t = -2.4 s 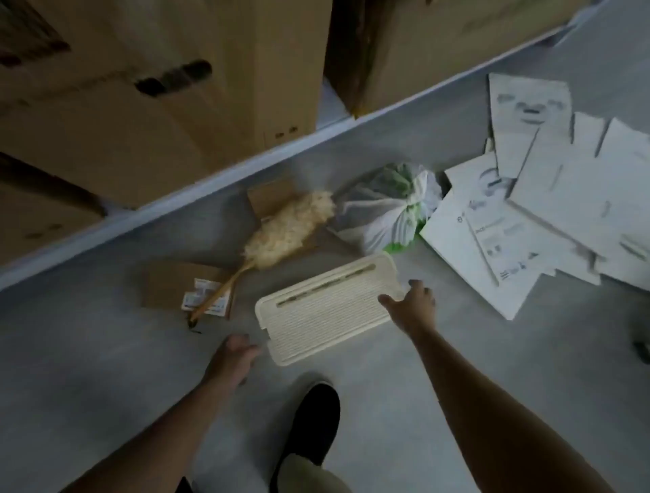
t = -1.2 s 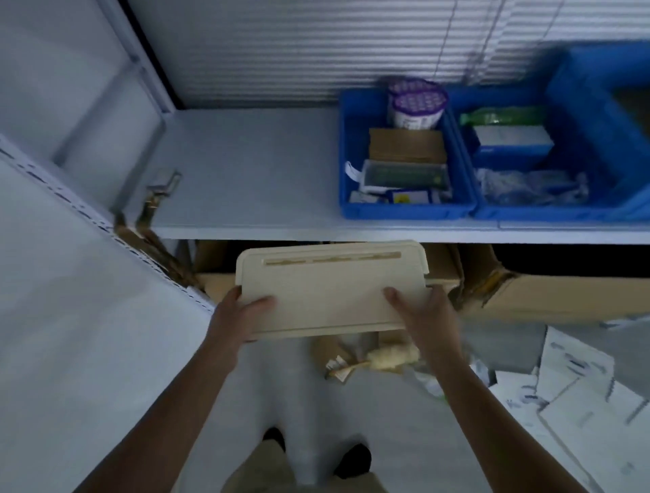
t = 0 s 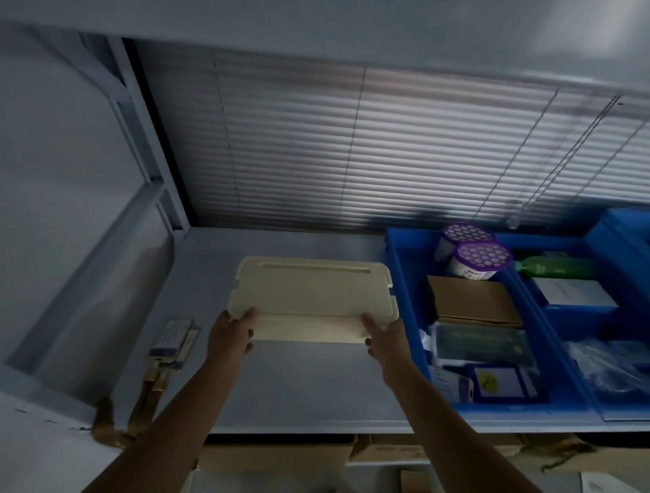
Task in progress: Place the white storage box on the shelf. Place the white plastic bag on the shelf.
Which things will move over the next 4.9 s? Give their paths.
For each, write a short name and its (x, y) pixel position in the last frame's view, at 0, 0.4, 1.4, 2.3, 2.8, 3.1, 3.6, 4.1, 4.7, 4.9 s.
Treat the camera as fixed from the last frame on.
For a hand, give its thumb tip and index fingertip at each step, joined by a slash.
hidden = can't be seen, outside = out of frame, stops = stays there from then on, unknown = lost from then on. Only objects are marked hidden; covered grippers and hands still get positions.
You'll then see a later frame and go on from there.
white lidded storage box: (313, 298) (318, 247) hidden hidden hidden (319, 236) stops
white and green plastic bag: outside outside outside outside outside outside outside (318, 367) (314, 356) (310, 357)
left hand: (255, 309)/(249, 310) (273, 244)/(264, 252) outside outside outside outside outside (284, 348)/(269, 312) (282, 357)/(247, 315) (291, 403)/(257, 323)
right hand: (361, 315)/(376, 318) (359, 250)/(367, 257) outside outside outside outside outside (315, 328)/(320, 324) (326, 386)/(349, 329) (328, 437)/(347, 347)

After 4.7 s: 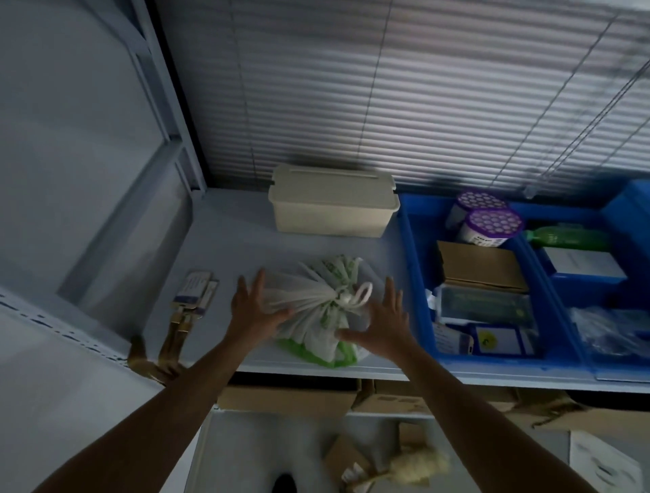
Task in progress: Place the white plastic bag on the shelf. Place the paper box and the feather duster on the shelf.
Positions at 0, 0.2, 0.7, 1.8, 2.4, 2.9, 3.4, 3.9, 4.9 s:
white and green plastic bag: (325, 308) (321, 309) (329, 265) (333, 253) stops
feather duster: (406, 469) (406, 469) (406, 469) (406, 469) (406, 469) (409, 461) (361, 453) (318, 469) outside
small labeled cardboard box: (412, 437) (412, 437) (412, 437) (412, 437) (412, 437) (412, 437) (412, 452) (351, 466) outside
small labeled cardboard box: (348, 462) (348, 462) (348, 462) (348, 462) (348, 462) (348, 462) (348, 462) (344, 472) outside
left hand: (296, 306)/(263, 268) (302, 347)/(272, 275) (319, 296)/(294, 244) (334, 406)/(330, 384) (364, 489)/(359, 477) (384, 479)/(381, 469) (343, 479)/(341, 479) outside outside
right hand: (335, 333)/(358, 285) (335, 378)/(356, 301) (349, 301)/(363, 260) (414, 462)/(408, 451) outside (397, 472)/(391, 461) (396, 475)/(426, 458) outside/(370, 453) outside

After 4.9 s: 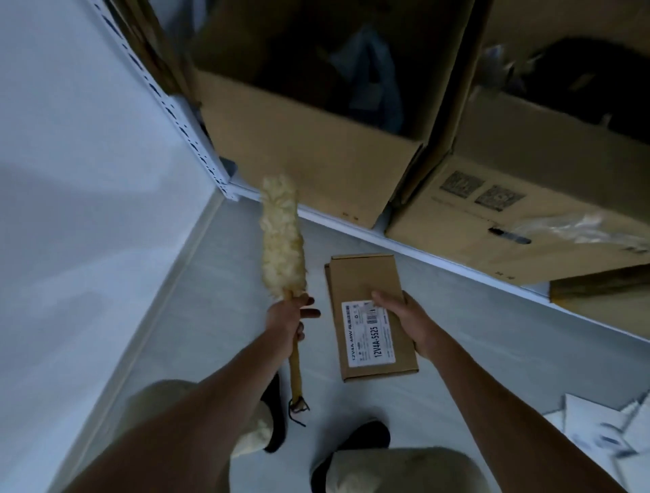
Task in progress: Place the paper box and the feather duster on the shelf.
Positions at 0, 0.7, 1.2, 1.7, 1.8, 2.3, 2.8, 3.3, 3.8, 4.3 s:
small labeled cardboard box: (372, 315) hidden hidden outside outside outside outside outside outside outside
small labeled cardboard box: (330, 290) hidden outside outside outside outside outside outside stops

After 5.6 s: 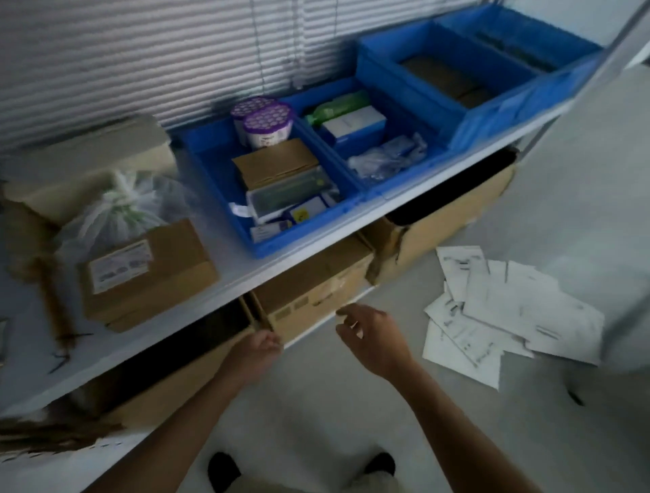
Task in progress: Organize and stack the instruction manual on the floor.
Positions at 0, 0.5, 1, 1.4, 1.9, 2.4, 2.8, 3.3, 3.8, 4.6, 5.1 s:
white PICO logo manual: (499, 303) (499, 303) (499, 303) (499, 303) (499, 301) (466, 309) (462, 310) (460, 306) (440, 316) (441, 305) hidden
white manual with headset picture: (460, 267) (460, 267) (460, 267) (460, 267) (460, 275) (445, 293) (461, 269) hidden hidden hidden hidden
white manual with headset picture: (464, 330) (464, 330) (464, 330) (464, 330) (464, 330) (464, 330) (464, 330) (464, 330) (481, 340) (497, 293) (443, 301)
left hand: (284, 344)/(282, 344) (446, 330)/(436, 327) (469, 302)/(465, 301) (463, 286)/(444, 279) (450, 283)/(453, 281) (445, 288)/(440, 300) (450, 299)/(446, 299) (446, 300)/(441, 299) (430, 307)/(430, 308) (439, 294)/(436, 296) (436, 292)/(433, 291)
right hand: (339, 325)/(336, 315) (565, 389)/(569, 387) (520, 334)/(521, 335) (513, 321)/(539, 332) (537, 321)/(535, 315) (504, 297)/(496, 291) (486, 297)/(490, 297) (484, 298)/(480, 301) (481, 329)/(497, 320) (524, 306)/(523, 302) (484, 327)/(488, 316)

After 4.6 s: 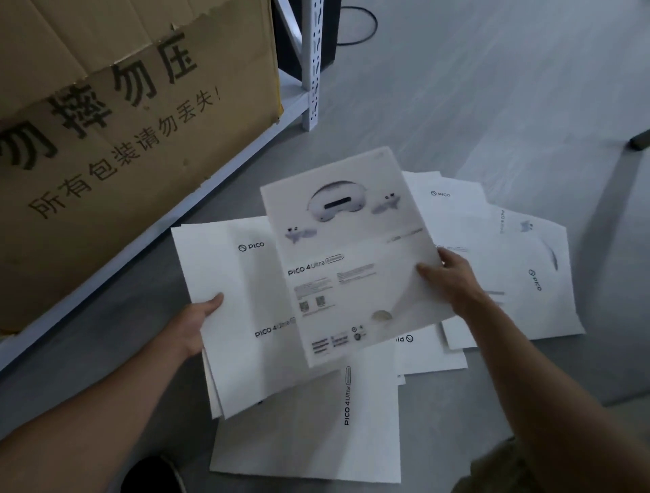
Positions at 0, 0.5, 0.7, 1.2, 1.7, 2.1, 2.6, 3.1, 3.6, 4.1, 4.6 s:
white manual with headset picture: (350, 256) (249, 304) (237, 326) (251, 324) (280, 308) (317, 377) (336, 377) (316, 366) (315, 374) hidden hidden
white PICO logo manual: (310, 427) (310, 427) (314, 420) (371, 295) (404, 242) (351, 266) (364, 283) (346, 282) (341, 285) hidden hidden
white PICO logo manual: (452, 213) (452, 213) (452, 213) (452, 213) (452, 213) (452, 213) (452, 213) (445, 228) (491, 216) (355, 282) (320, 291)
white PICO logo manual: (376, 200) (376, 200) (376, 200) (376, 200) (376, 200) (376, 200) (376, 200) (376, 200) (376, 200) (376, 200) (400, 219)
left hand: (224, 296)/(231, 298) (205, 295)/(212, 290) (186, 314)/(197, 308) (202, 313)/(214, 312) (260, 289)/(260, 288) (303, 271)/(312, 268) (327, 276)/(324, 276) (308, 275)/(314, 276) (297, 272)/(307, 278) (322, 266)/(325, 268) (283, 278)/(294, 278)
right hand: (421, 268)/(420, 259) (355, 335)/(363, 303) (336, 357)/(342, 314) (412, 285)/(411, 275) (449, 257)/(452, 248) (394, 286)/(405, 267) (480, 268)/(492, 294) (462, 271)/(480, 278) (529, 267)/(529, 252) (415, 308)/(421, 300) (430, 258)/(440, 256)

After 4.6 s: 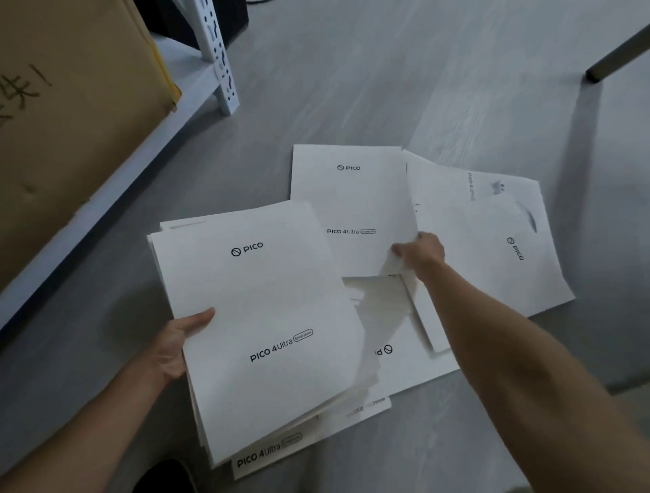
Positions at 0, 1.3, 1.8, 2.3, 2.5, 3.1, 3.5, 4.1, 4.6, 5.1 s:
white PICO logo manual: (352, 210) (297, 311) (250, 308) hidden hidden hidden hidden hidden hidden hidden
white PICO logo manual: (493, 262) hidden (356, 306) (326, 312) (313, 316) (305, 305) (287, 318) (284, 311) (253, 325) hidden
white manual with headset picture: (482, 190) (482, 190) (482, 190) (482, 190) (482, 190) (489, 219) (396, 253) (422, 236) (358, 259) (285, 320)
white manual with headset picture: (411, 224) (411, 224) (411, 224) (411, 224) (411, 224) (411, 224) (411, 224) (530, 204) (401, 416) (281, 448)
left hand: (215, 315)/(229, 313) (254, 305)/(272, 307) (256, 267)/(284, 281) (276, 287)/(281, 281) (266, 297)/(272, 291) (260, 288)/(267, 283) (240, 299)/(250, 297) (241, 296)/(252, 294) (234, 273)/(254, 283) (227, 298)/(234, 293)

